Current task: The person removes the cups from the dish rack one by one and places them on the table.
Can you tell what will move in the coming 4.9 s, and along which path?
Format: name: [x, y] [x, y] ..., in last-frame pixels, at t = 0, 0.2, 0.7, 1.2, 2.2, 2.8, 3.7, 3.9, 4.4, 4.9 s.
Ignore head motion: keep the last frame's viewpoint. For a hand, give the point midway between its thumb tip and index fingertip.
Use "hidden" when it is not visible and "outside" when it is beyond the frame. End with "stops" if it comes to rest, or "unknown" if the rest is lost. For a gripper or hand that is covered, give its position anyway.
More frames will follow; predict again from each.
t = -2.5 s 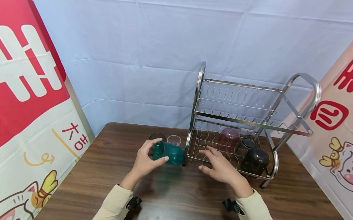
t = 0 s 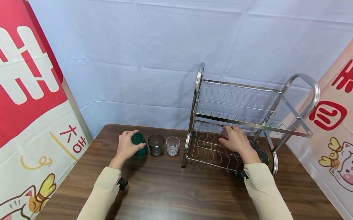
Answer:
pink glass cup: [227, 140] [227, 140] [226, 140] [227, 140] [224, 142] [218, 146] [207, 154] [201, 157] [197, 159] [192, 163]
left hand: [146, 137] [147, 136] [149, 135] [150, 135] [158, 147] [169, 156] [185, 162] [185, 162] [184, 162] [187, 163]
right hand: [226, 133] [226, 132] [226, 134] [226, 134] [223, 139] [219, 142] [213, 149] [211, 151] [211, 153] [208, 157]

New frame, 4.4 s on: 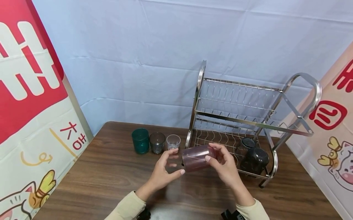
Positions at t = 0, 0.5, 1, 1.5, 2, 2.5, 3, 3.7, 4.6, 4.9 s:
pink glass cup: [198, 157] [194, 161] [189, 160] [184, 161] [176, 161] [172, 158] [172, 156] [172, 153] [175, 152] [176, 153]
left hand: [185, 160] [188, 161] [184, 161] [182, 160] [179, 158] [179, 155] [179, 151] [180, 148] [183, 146] [184, 146]
right hand: [212, 151] [209, 156] [207, 155] [204, 160] [209, 166] [219, 164] [230, 157] [246, 149] [251, 152] [253, 153]

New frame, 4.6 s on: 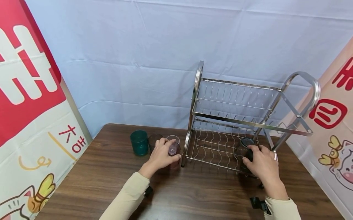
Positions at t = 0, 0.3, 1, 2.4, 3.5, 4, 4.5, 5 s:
large black glass cup: [253, 162] [253, 162] [249, 162] [231, 163] [211, 161] [205, 160] [202, 160] [198, 164]
left hand: [182, 147] [183, 147] [183, 149] [184, 160] [194, 164] stops
right hand: [251, 153] [253, 153] [251, 151] [234, 155] [219, 155] [217, 152] [215, 152] [213, 154]

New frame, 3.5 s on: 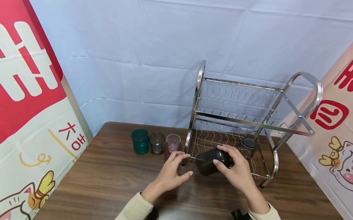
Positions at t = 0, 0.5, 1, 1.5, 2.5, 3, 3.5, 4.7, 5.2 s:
large black glass cup: [213, 161] [207, 159] [204, 160] [200, 163] [191, 170] [181, 169] [170, 165] [153, 156] [154, 154]
left hand: [195, 163] [195, 163] [195, 160] [196, 162] [189, 167] [182, 164] [174, 160] [161, 150] [162, 148]
right hand: [221, 154] [219, 152] [216, 152] [214, 154] [213, 160] [218, 162] [226, 159] [240, 148] [244, 142]

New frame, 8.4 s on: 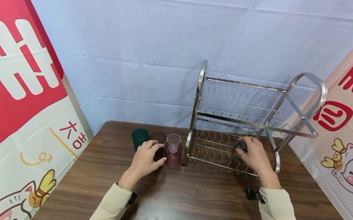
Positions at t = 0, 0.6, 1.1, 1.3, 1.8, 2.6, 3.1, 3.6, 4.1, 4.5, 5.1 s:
small smoky gray glass cup: [240, 149] [231, 151] [226, 155] [223, 156] [217, 158] [204, 162] [195, 165] [193, 165] [190, 165] [182, 169] [166, 173]
left hand: [169, 152] [174, 156] [183, 160] [184, 161] [189, 163] [191, 162] [190, 163] [189, 164] [187, 164] [183, 167] [173, 169]
right hand: [242, 144] [234, 146] [227, 149] [224, 151] [218, 154] [214, 156] [207, 159] [205, 159] [204, 160] [201, 162] [192, 163]

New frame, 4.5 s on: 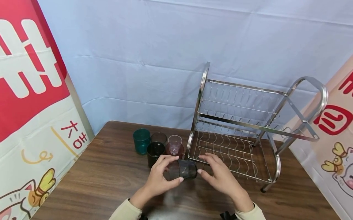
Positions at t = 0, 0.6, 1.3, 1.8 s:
small smoky gray glass cup: [183, 170] [166, 174] [142, 168] [138, 161]
left hand: [184, 168] [174, 170] [152, 164] [146, 156]
right hand: [202, 163] [193, 164] [180, 167] [176, 166]

